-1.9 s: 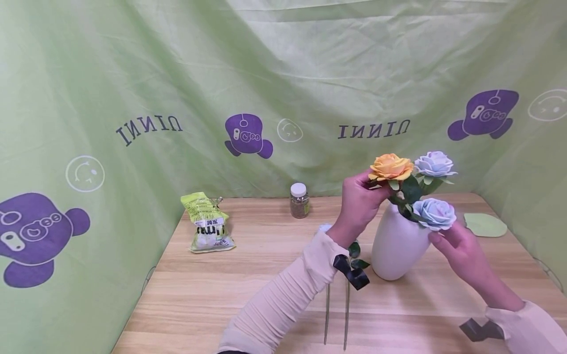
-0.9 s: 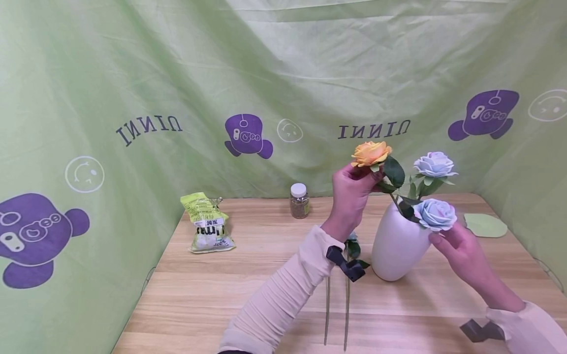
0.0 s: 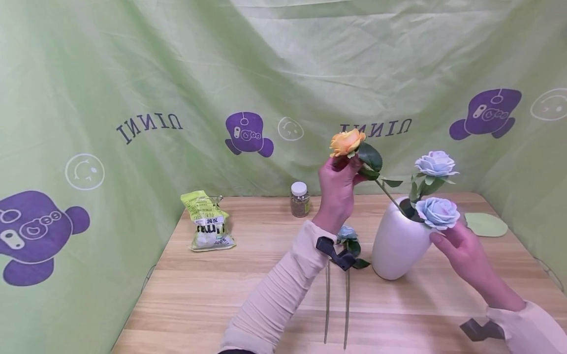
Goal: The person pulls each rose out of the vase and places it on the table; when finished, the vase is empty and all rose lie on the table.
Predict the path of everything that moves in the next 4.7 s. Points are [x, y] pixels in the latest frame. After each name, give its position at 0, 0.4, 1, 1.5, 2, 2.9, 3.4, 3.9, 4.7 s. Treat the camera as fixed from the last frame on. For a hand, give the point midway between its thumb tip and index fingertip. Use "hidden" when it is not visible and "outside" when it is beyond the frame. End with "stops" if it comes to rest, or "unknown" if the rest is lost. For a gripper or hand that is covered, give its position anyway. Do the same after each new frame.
orange rose: [347, 144] [335, 140] [321, 142] [314, 142] [307, 144] [293, 148] [289, 148] [295, 157] [310, 189]
left hand: [359, 147] [348, 142] [334, 143] [329, 146] [321, 146] [306, 149] [301, 150] [307, 161] [315, 200]

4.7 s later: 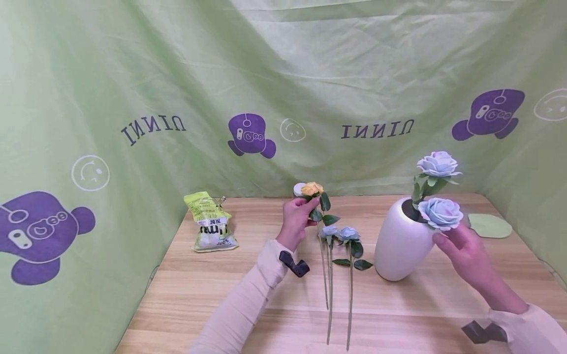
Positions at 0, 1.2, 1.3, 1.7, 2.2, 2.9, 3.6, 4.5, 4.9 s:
orange rose: [312, 190] [313, 217] [313, 219] [308, 219] [309, 219] [312, 222] [308, 226] hidden hidden
left hand: [318, 201] [316, 231] [317, 233] [313, 233] [312, 233] [313, 233] [309, 237] [321, 202] [354, 194]

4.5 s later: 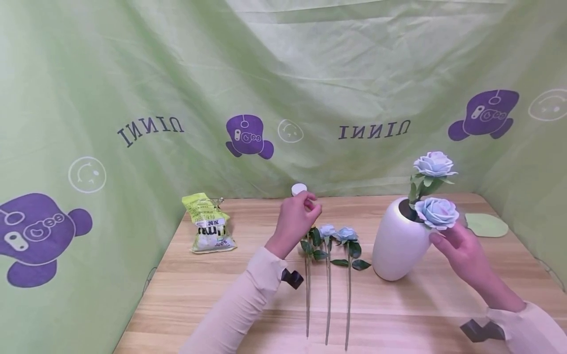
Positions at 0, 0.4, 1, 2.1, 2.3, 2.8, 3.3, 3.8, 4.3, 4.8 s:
pale blue rose: [434, 165] [434, 165] [434, 165] [429, 159] [414, 151] [398, 148] [390, 145] [382, 143] [370, 139] [364, 136]
left hand: [319, 202] [352, 194] [397, 182] [427, 177] [417, 170] [405, 164] [397, 161] [392, 159] [382, 155] [377, 152]

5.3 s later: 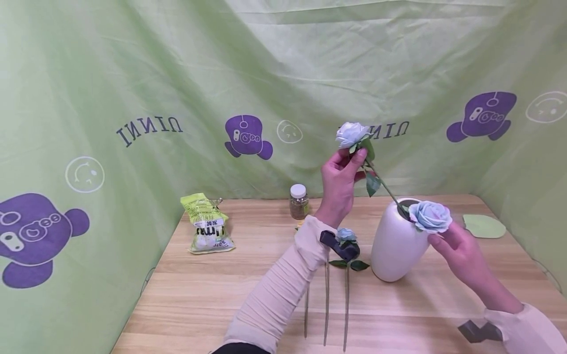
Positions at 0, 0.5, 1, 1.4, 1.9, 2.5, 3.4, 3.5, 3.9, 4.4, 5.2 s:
pale blue rose: [352, 135] [343, 131] [331, 128] [318, 126] [312, 125] [298, 123] [297, 135] [302, 138] [305, 155] [301, 189] [291, 219]
left hand: [366, 148] [357, 144] [347, 140] [335, 138] [328, 135] [314, 132] [310, 146] [313, 151] [311, 169] [305, 204] [294, 234]

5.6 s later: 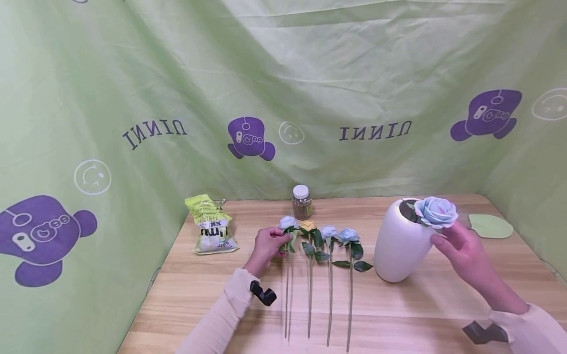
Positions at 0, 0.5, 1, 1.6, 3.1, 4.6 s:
left hand: [290, 239] [290, 240] [292, 242] [279, 234] [426, 209] [438, 207]

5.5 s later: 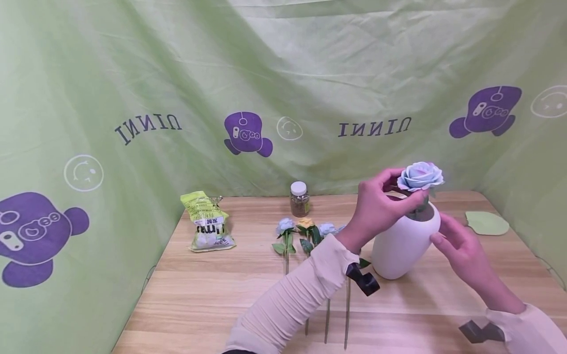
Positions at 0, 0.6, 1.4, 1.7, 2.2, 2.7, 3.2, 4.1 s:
pale blue rose: [421, 177] [401, 165] [364, 149] [338, 143] [317, 140] [308, 139] [298, 140] [284, 142]
left hand: [421, 185] [403, 172] [371, 154] [347, 148] [324, 144] [315, 142] [305, 142] [289, 145]

